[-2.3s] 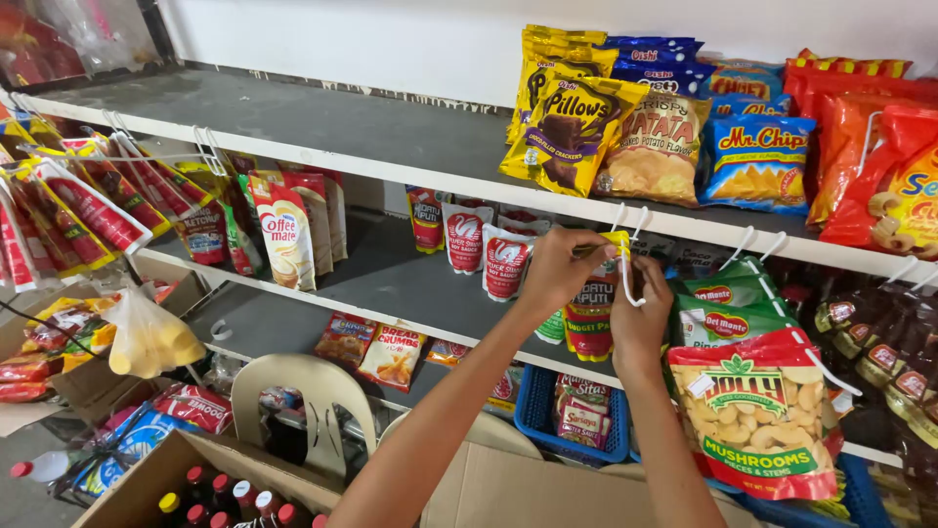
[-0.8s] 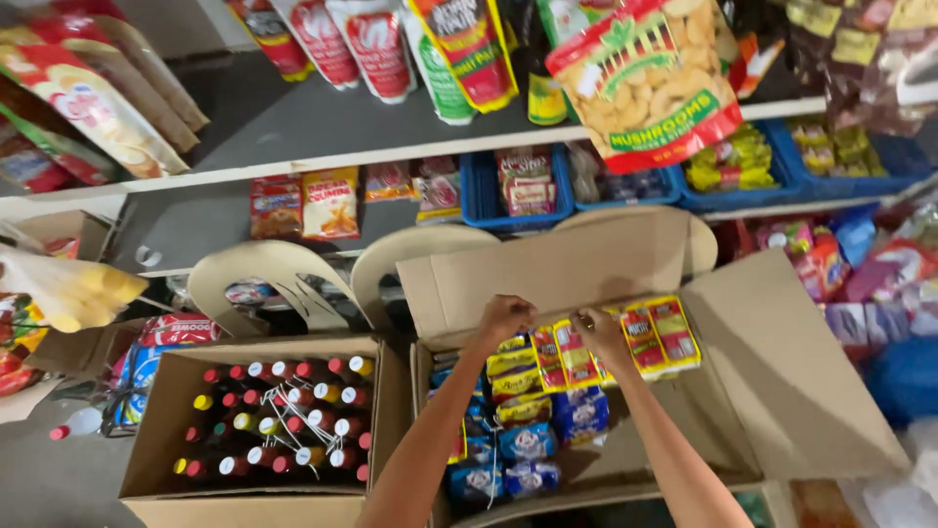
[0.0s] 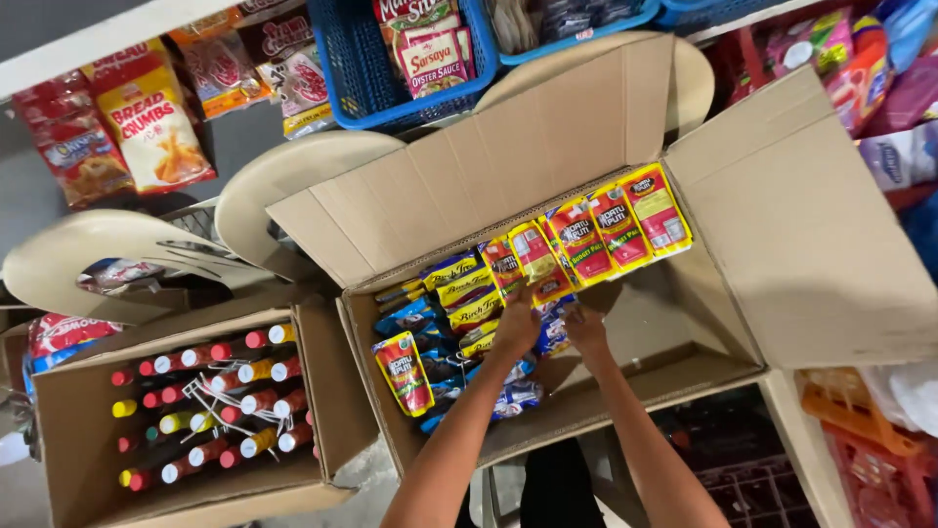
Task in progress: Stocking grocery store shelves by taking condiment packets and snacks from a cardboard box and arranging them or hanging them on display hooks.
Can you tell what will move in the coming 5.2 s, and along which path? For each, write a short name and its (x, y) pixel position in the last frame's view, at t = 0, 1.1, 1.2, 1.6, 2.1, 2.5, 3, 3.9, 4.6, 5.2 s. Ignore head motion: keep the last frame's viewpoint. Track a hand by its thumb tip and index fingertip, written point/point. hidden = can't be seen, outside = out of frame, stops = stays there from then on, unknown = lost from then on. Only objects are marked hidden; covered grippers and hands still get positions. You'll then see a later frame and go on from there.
red and yellow Datu Puti pouch: (538, 263) (531, 275) (532, 284) (540, 374) (459, 524) (276, 458) hidden outside outside outside
left hand: (535, 311)/(537, 279) (530, 309)/(534, 305) (531, 321)/(533, 317) (520, 408)/(522, 398) outside unknown
right hand: (565, 319)/(561, 314) (551, 300)/(549, 296) (556, 303)/(553, 303) (568, 383)/(573, 363) (484, 442)/(490, 440) (232, 390)/(277, 363) unknown

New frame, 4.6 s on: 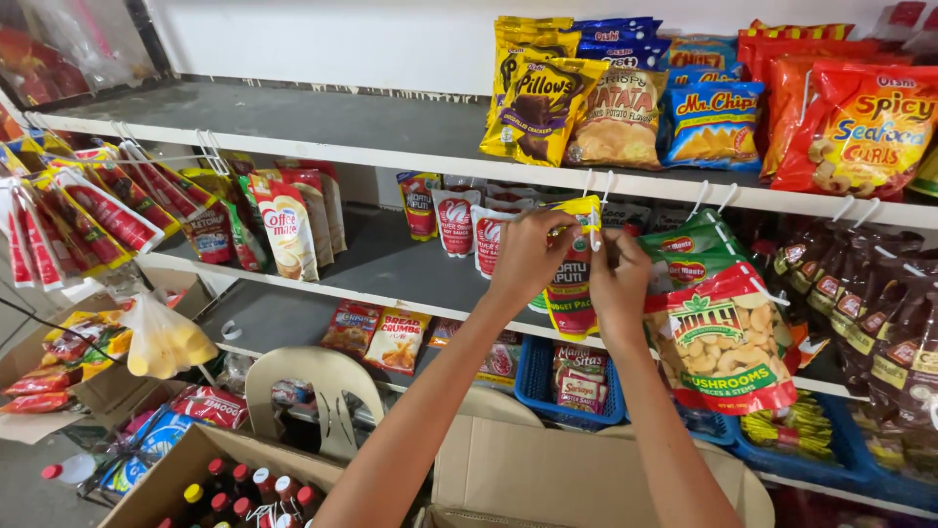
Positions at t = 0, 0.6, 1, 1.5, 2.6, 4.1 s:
red and yellow Datu Puti pouch: (573, 279) (576, 268) (575, 258) (576, 280) stops
left hand: (577, 229)/(574, 225) (575, 220)/(566, 216) (568, 247)/(545, 235) (574, 325)/(576, 321) outside outside
right hand: (593, 235)/(588, 241) (594, 218)/(596, 224) (587, 238)/(593, 250) (581, 310)/(584, 301) outside outside

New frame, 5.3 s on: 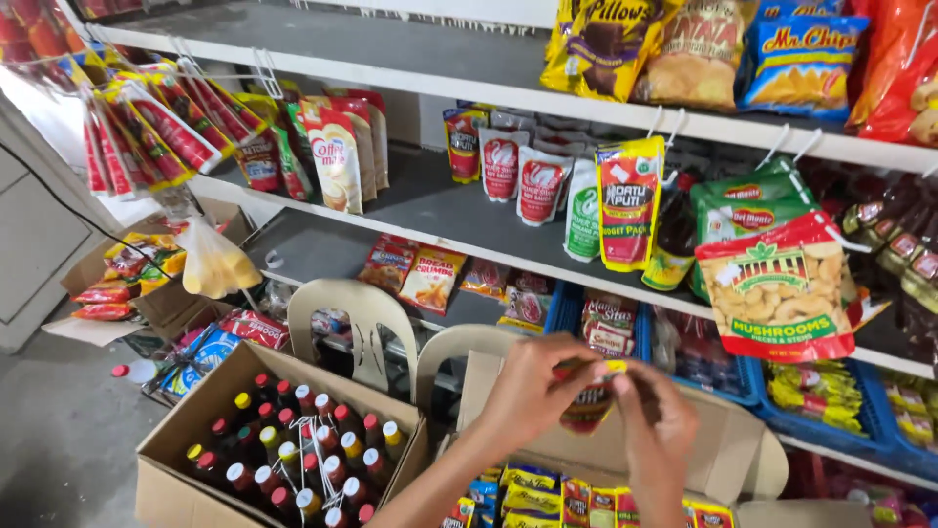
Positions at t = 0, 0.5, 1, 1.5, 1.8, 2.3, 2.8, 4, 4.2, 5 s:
red and yellow Datu Puti pouch: (589, 396) (621, 278) (618, 253) (619, 235) (615, 217) (619, 214) (625, 207) (622, 244) stops
left hand: (601, 372)/(601, 360) (639, 205)/(636, 209) (634, 175)/(633, 188) (632, 175)/(629, 180) (633, 157)/(630, 151) (635, 156)/(629, 156) (605, 222)/(596, 211) outside outside outside
right hand: (620, 383)/(620, 371) (664, 216)/(653, 225) (657, 192)/(649, 204) (650, 187)/(646, 196) (650, 184)/(649, 173) (650, 187)/(648, 179) (626, 232)/(633, 233) outside outside outside

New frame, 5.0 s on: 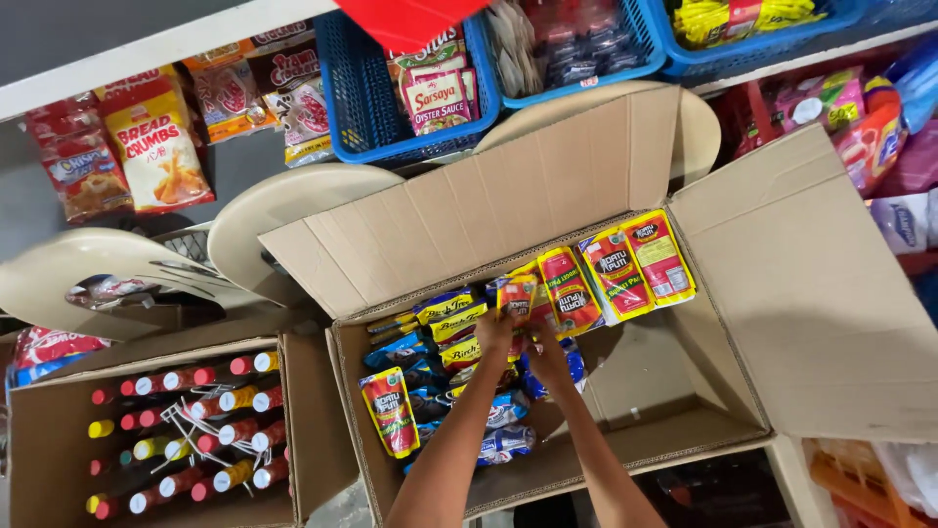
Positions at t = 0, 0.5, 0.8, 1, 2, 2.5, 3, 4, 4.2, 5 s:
red and yellow Datu Puti pouch: (516, 301) (523, 348) (502, 396) (481, 434) hidden hidden hidden outside outside outside
left hand: (516, 313)/(506, 322) (524, 344)/(522, 325) (513, 373)/(510, 354) (477, 383)/(474, 367) unknown
right hand: (528, 342)/(531, 320) (540, 337)/(538, 337) (527, 363)/(531, 363) (507, 376)/(512, 375) unknown

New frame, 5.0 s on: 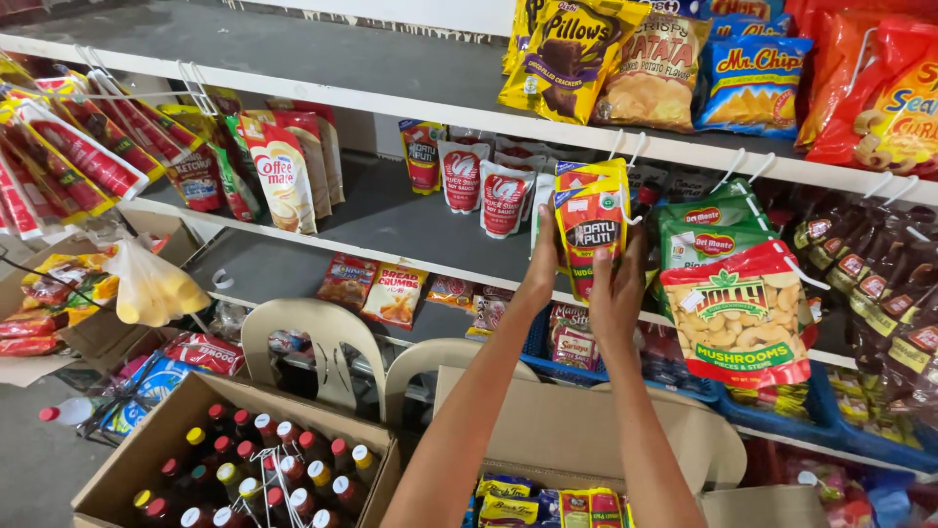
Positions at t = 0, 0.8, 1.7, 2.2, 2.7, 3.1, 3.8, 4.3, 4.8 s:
red and yellow Datu Puti pouch: (594, 235) (596, 242) (600, 240) (609, 235) (584, 213) stops
red and yellow Datu Puti pouch: (605, 510) (605, 510) (605, 510) (605, 510) (605, 510) (605, 510) (605, 510) (605, 510) outside
left hand: (539, 207)/(563, 195) (554, 225)/(579, 228) (563, 260)/(575, 250) (566, 268)/(565, 256) (590, 426)/(596, 428) outside outside outside outside
right hand: (601, 248)/(635, 221) (592, 266)/(632, 240) (604, 299)/(618, 297) (615, 298)/(626, 283) (614, 450)/(612, 442) outside outside outside outside

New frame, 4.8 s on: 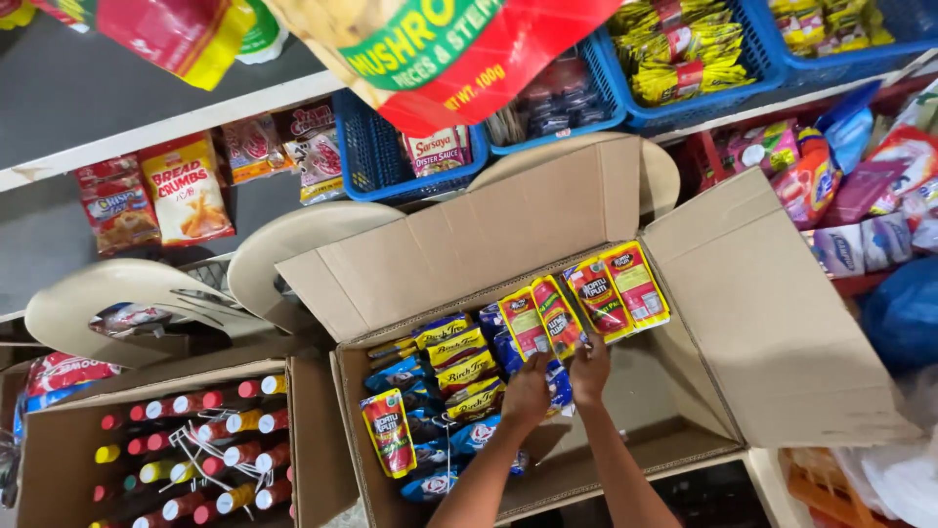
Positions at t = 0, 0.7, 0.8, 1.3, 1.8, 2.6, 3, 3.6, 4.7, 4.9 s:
red and yellow Datu Puti pouch: (558, 315) (514, 398) (510, 404) (449, 402) (277, 424) outside outside (57, 7) outside outside
left hand: (544, 384)/(547, 357) (527, 398)/(528, 382) (524, 398)/(522, 386) (448, 379)/(440, 389) (231, 408)/(248, 386) unknown
right hand: (581, 339)/(586, 333) (522, 408)/(512, 399) (514, 409)/(502, 400) (478, 386)/(487, 373) (261, 414)/(270, 390) unknown

